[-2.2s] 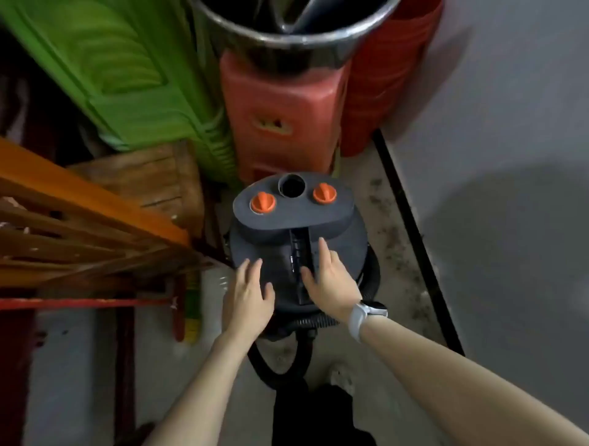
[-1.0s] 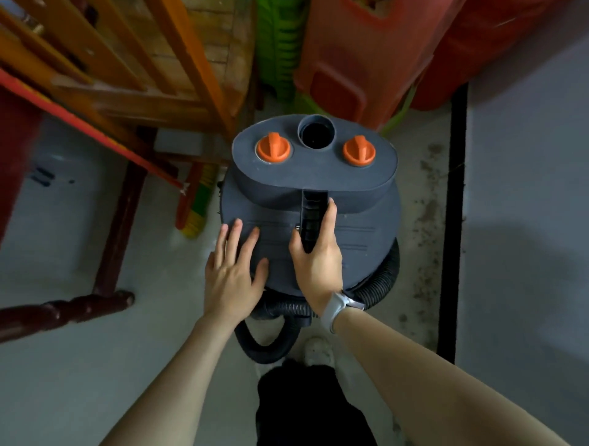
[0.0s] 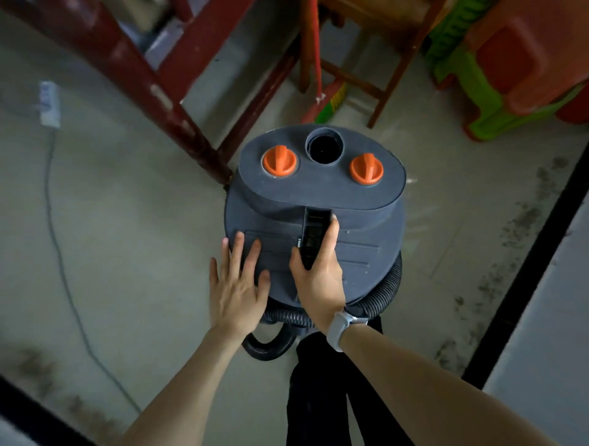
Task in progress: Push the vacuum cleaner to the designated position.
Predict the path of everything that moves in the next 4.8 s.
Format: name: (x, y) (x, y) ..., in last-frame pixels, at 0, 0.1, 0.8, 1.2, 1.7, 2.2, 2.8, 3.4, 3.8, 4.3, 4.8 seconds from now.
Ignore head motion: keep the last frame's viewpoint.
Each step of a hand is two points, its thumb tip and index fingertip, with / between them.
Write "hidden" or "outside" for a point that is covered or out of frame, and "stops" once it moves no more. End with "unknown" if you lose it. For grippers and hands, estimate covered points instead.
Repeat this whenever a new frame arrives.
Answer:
grey canister vacuum cleaner: (316, 213) (290, 221) (168, 284) (147, 288) (140, 271) (57, 253) outside outside outside outside outside
black ribbed vacuum hose: (294, 317) (276, 328) (225, 379) (228, 355) (216, 332) (130, 313) (27, 249) outside outside outside outside
left hand: (266, 271)/(256, 245) (244, 289)/(234, 263) (173, 369)/(151, 353) (200, 364)/(143, 347) (184, 345)/(114, 326) (90, 333)/(28, 318) (3, 262)/outside outside outside outside outside
right hand: (292, 246)/(331, 208) (264, 260)/(300, 217) (158, 336)/(164, 281) (165, 310)/(145, 258) (160, 243)/(130, 231) (69, 229)/(28, 217) outside outside outside outside outside

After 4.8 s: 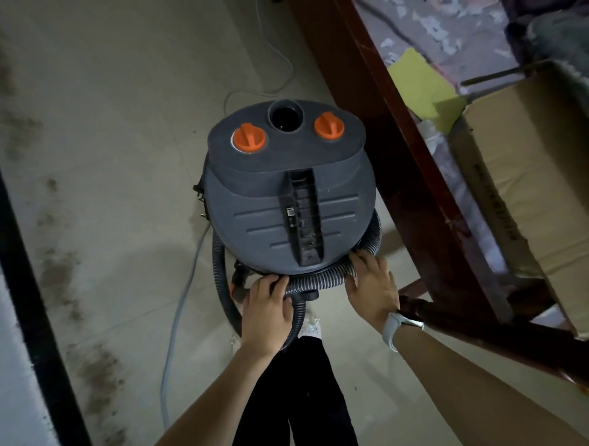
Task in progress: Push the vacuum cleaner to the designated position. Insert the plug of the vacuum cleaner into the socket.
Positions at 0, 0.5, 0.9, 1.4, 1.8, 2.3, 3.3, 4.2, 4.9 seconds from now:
grey canister vacuum cleaner: (289, 186) (287, 185) (286, 186) (285, 185) (289, 190) (294, 194) (283, 198) stops
black ribbed vacuum hose: (318, 280) (347, 269) stops
black power cord with plug: hidden (358, 246) (362, 237) (360, 244) (334, 260) (252, 202) (252, 202) (206, 154) (338, 42)
left hand: (288, 301)/(285, 285) (323, 277)/(327, 257) (345, 263)/(340, 246) (349, 254)/(340, 264) (277, 268)/(280, 248) (159, 243)/(170, 221) (204, 102)/(220, 103) (199, 126)/(218, 133) (314, 40)/(315, 55)
right hand: (350, 277)/(350, 252) (362, 239)/(368, 241) (364, 231)/(381, 233) (370, 225)/(369, 228) (340, 258)/(345, 254) (286, 260)/(318, 249) (199, 148)/(230, 143) (196, 171)/(195, 184) (245, 102)/(268, 107)

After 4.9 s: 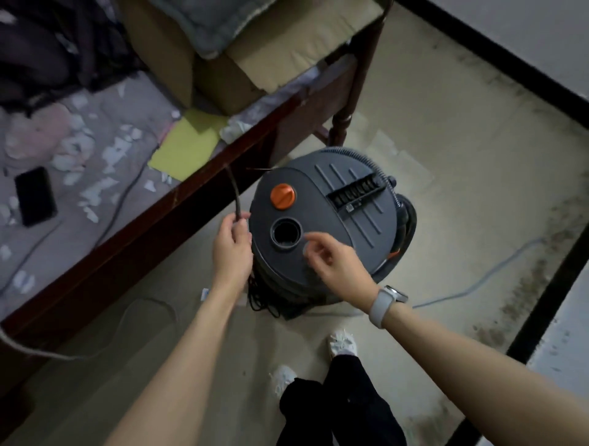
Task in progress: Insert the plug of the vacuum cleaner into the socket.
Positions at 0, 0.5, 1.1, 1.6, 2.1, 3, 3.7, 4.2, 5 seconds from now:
black power cord with plug: (237, 198) (378, 135) (456, 213) (242, 445) (125, 355) outside (183, 331) (210, 293) (215, 283)
left hand: (239, 218)/(249, 215) (330, 176)/(337, 173) (350, 214)/(353, 208) (174, 379)/(183, 364) (135, 367)/(144, 337) outside (179, 319)/(184, 315) (197, 298)/(200, 293) (170, 277)/(174, 279)
right hand: (308, 256)/(301, 240) (365, 118)/(362, 112) (489, 237)/(490, 238) outside (225, 407)/(233, 371) outside/(2, 163) (206, 330)/(210, 324) (224, 292)/(226, 290) (226, 278)/(228, 277)

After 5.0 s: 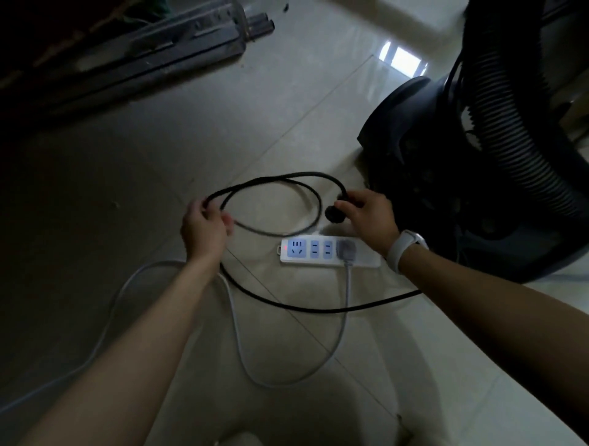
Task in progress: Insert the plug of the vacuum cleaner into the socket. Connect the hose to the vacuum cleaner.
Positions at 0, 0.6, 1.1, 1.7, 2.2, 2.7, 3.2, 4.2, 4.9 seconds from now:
black ribbed vacuum hose: (515, 147) (515, 147) (515, 147) (515, 147) (515, 147) (515, 147) (515, 147) (515, 147) (588, 39)
black power cord with plug: (331, 198) (320, 218) (308, 219) (299, 230) (296, 238) (304, 111) stops
left hand: (213, 201)/(222, 208) (263, 235)/(253, 212) (244, 224)/(243, 213) (241, 229)/(241, 216) (239, 240)/(239, 225) (337, 272)/(333, 233) unknown
right hand: (339, 200)/(338, 202) (332, 232)/(333, 229) (318, 227)/(320, 224) (314, 243)/(319, 241) (311, 242)/(317, 241) (417, 296)/(408, 275) unknown

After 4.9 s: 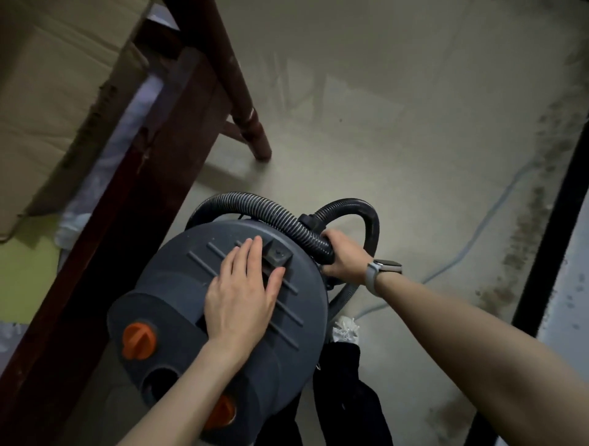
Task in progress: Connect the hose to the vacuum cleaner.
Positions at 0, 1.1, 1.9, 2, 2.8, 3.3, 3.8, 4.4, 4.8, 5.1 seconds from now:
black ribbed vacuum hose: (290, 225) (226, 310) (303, 333) (312, 334) outside outside outside outside (431, 77) (423, 162)
left hand: (279, 266)/(255, 245) outside/(126, 421) (322, 445)/outside (351, 432)/(347, 440) outside outside outside outside (401, 74)/(387, 85) (351, 153)/(331, 159)
right hand: (322, 265)/(319, 241) outside/(153, 375) outside outside outside outside outside outside (547, 17)/outside (464, 62)/(473, 50)

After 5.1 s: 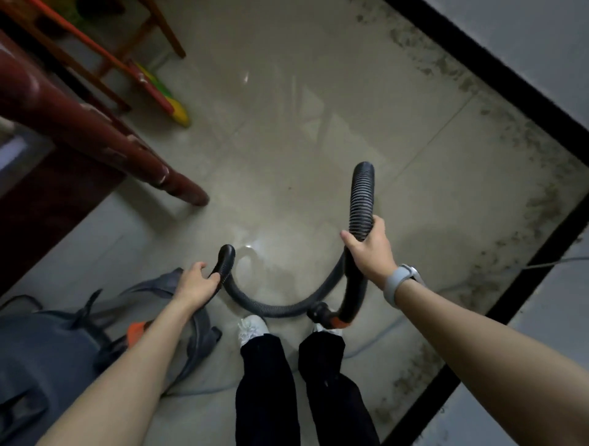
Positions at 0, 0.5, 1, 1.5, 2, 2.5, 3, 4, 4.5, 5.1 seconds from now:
black ribbed vacuum hose: (341, 267) (320, 271) (306, 282) (260, 233) (291, 211) (346, 162) (415, 106) hidden hidden hidden
left hand: (217, 273)/(204, 265) (233, 283)/(225, 280) (230, 284)/(235, 273) (230, 262)/(238, 259) (257, 225)/(259, 240) (301, 214)/(304, 209) (321, 234)/(303, 217) unknown
right hand: (343, 230)/(366, 215) (301, 206)/(316, 211) (278, 215)/(283, 217) (259, 210)/(262, 215) (336, 177)/(312, 182) (345, 143)/(343, 148) outside/(513, 2) unknown

